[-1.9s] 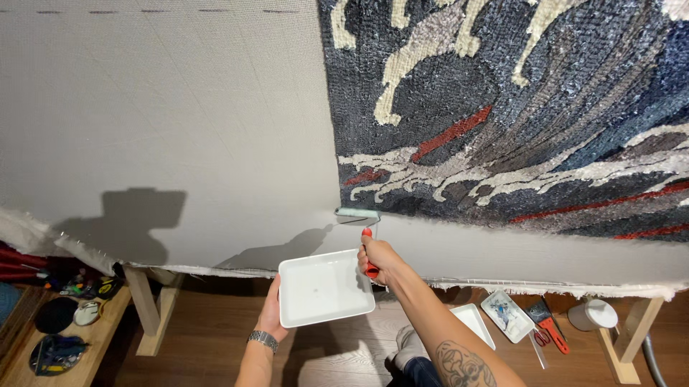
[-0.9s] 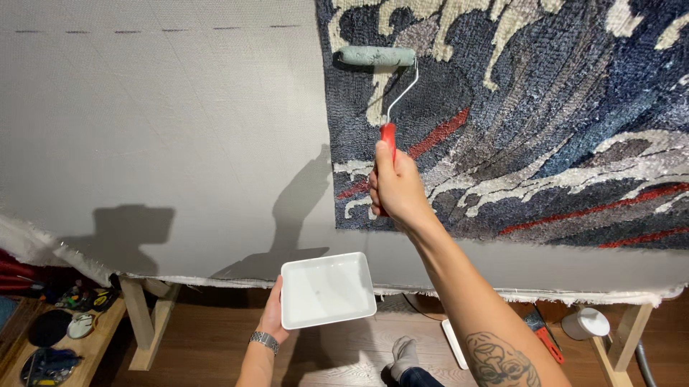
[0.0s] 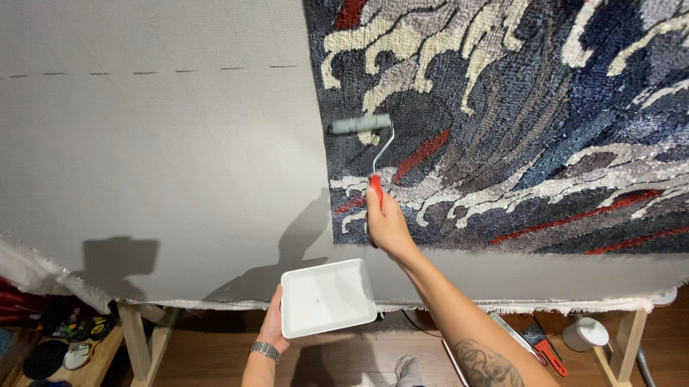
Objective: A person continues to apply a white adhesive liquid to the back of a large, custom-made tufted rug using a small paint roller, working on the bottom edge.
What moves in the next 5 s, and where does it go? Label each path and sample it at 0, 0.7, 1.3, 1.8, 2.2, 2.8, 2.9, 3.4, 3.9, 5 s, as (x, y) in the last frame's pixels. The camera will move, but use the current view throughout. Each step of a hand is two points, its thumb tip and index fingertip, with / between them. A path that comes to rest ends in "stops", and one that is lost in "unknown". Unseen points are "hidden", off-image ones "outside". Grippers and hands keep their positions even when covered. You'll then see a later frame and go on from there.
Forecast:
white rectangular plastic tray: (327, 298) (318, 290) (320, 286) (343, 282) (368, 279) (388, 279) (392, 277) (418, 284) (440, 277) (450, 260)
small paint roller with red handle: (375, 177) (369, 190) (392, 249) (404, 251) (423, 275) (452, 282) (456, 277) (484, 289) (504, 289) (518, 284)
left hand: (280, 285)/(308, 291) (268, 279)/(296, 278) (273, 271)/(299, 275) (295, 266)/(317, 264) (321, 259)/(343, 261) (338, 258)/(360, 262) (341, 258)/(363, 261) (362, 263)/(380, 269) (431, 324)/(387, 246) (441, 284)/(436, 284)
right hand: (369, 189)/(370, 210) (365, 201)/(367, 223) (390, 258)/(399, 275) (414, 270)/(426, 274) (439, 288)/(449, 289) (542, 259)/(478, 283) (579, 284)/(488, 275) (490, 278)/(477, 257) (509, 285)/(501, 265) (524, 280)/(523, 261)

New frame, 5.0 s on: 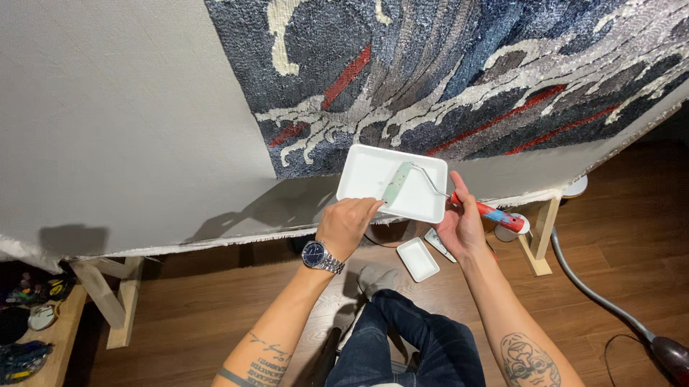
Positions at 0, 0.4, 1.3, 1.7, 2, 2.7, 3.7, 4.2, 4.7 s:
white rectangular plastic tray: (394, 184) (395, 186) (377, 188) (376, 193) (370, 196) (389, 207) (376, 203) (379, 202) (384, 206)
small paint roller with red handle: (453, 198) (452, 198) (436, 193) (434, 196) (448, 194) (424, 189) (446, 192) (440, 196) (435, 199)
left hand: (380, 206)/(376, 207) (375, 191)/(364, 198) (321, 178)/(338, 187) (322, 180)/(341, 191) (316, 183)/(335, 193) (336, 188)/(348, 199) (325, 188)/(338, 200) (327, 186)/(341, 199) (331, 190)/(345, 201)
right hand: (457, 194)/(458, 177) (457, 193)/(456, 177) (489, 182)/(468, 176) (460, 203)/(449, 197) (475, 201)/(466, 195) (448, 196)/(441, 186) (473, 199)/(462, 194) (468, 205)/(461, 194) (463, 207)/(453, 198)

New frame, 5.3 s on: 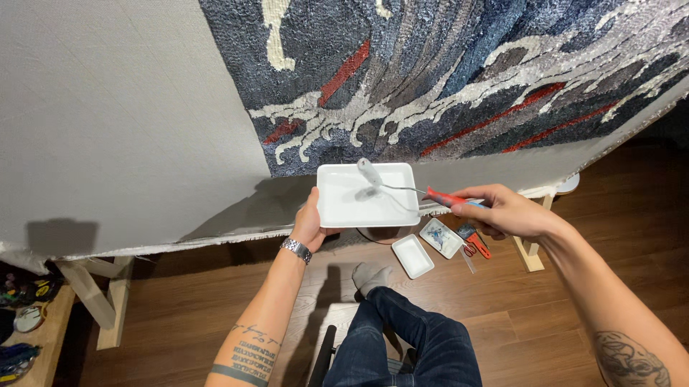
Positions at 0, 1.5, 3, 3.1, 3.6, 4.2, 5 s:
white rectangular plastic tray: (367, 196) (351, 199) (363, 207) (363, 207) (357, 208) (353, 213) (350, 215)
small paint roller with red handle: (428, 192) (389, 183) (431, 157) (435, 158) (396, 168) (400, 167) (360, 170)
left hand: (317, 187)/(332, 199) (306, 194)/(321, 204) (321, 202)/(337, 211) (322, 202)/(337, 212) (316, 206)/(331, 215) (313, 212)/(328, 220) (309, 214)/(327, 222)
right hand: (454, 209)/(442, 204) (405, 191)/(409, 201) (442, 165)/(447, 166) (445, 166)/(449, 168) (410, 175)/(411, 176) (410, 175)/(413, 176) (370, 178)/(373, 179)

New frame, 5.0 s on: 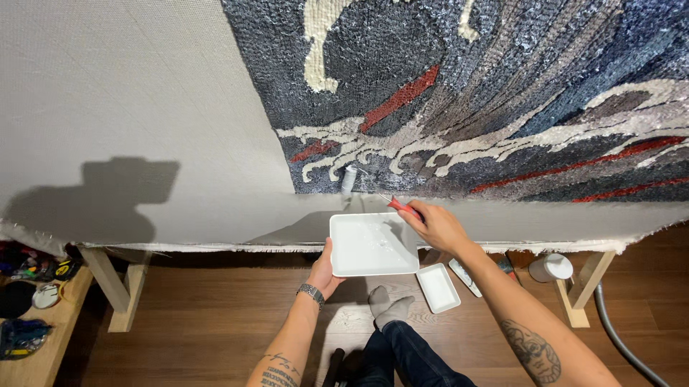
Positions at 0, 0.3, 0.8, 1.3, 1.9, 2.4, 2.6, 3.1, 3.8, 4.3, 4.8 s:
white rectangular plastic tray: (374, 244) (372, 241) (373, 242) (366, 239) (366, 239) (359, 237) (359, 237) (354, 235) (348, 237) (342, 242) (340, 240)
small paint roller with red handle: (392, 202) (423, 202) (460, 210) (397, 198) (411, 198) (416, 199) (381, 196) (385, 200) (371, 199) (389, 213) (392, 225)
left hand: (329, 238)/(347, 246) (327, 236)/(345, 245) (327, 236)/(345, 245) (321, 236)/(340, 244) (321, 235)/(339, 242) (313, 234)/(332, 241) (311, 234)/(331, 240) (306, 232)/(328, 237) (301, 235)/(321, 239) (295, 240)/(315, 246) (294, 238)/(314, 243)
right hand: (403, 214)/(406, 213) (434, 216)/(437, 216) (468, 224)/(470, 223) (407, 210)/(410, 210) (419, 213)/(422, 212) (425, 213)/(430, 214) (390, 209)/(396, 210) (391, 212)/(397, 219) (378, 211)/(382, 220) (393, 226)/(393, 241) (395, 236)/(392, 255)

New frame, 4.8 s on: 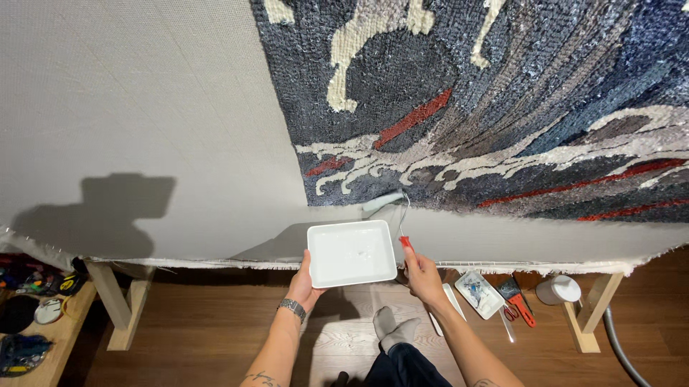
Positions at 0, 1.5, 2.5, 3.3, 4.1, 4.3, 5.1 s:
white rectangular plastic tray: (351, 254) (351, 258) (358, 257) (356, 259) (365, 258) (365, 255) (376, 255)
small paint roller with red handle: (404, 239) (404, 229) (433, 192) (429, 205) (434, 208) (420, 183) (436, 202)
left hand: (306, 251)/(325, 256) (306, 254)/(326, 260) (312, 252)/(332, 259) (311, 253)/(329, 260) (318, 254)/(337, 261) (319, 251)/(338, 258) (333, 247)/(349, 255)
right hand: (407, 250)/(404, 269) (407, 239)/(397, 256) (438, 201)/(422, 222) (432, 217)/(418, 236) (434, 220)/(434, 241) (421, 198)/(429, 219) (441, 215)/(445, 229)

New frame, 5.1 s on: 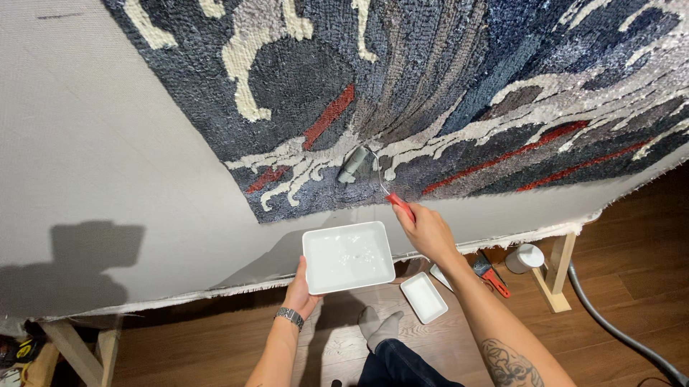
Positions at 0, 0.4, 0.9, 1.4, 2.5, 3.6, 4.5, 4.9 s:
white rectangular plastic tray: (348, 258) (346, 256) (344, 257) (343, 259) (339, 257) (353, 254) (382, 265) (378, 265)
small paint roller with red handle: (390, 197) (440, 197) (387, 198) (414, 196) (421, 211) (486, 226) (445, 262) (463, 268)
left hand: (303, 258)/(322, 263) (301, 256)/(320, 261) (298, 259)/(317, 264) (297, 260)/(316, 265) (293, 260)/(311, 265) (306, 250)/(327, 259) (333, 246)/(350, 259) (332, 246)/(347, 259)
right hand: (395, 209)/(403, 221) (446, 210)/(459, 224) (395, 207)/(409, 216) (422, 206)/(439, 213) (424, 222)/(438, 233) (492, 238)/(509, 257) (461, 263)/(476, 277) (478, 270)/(499, 288)

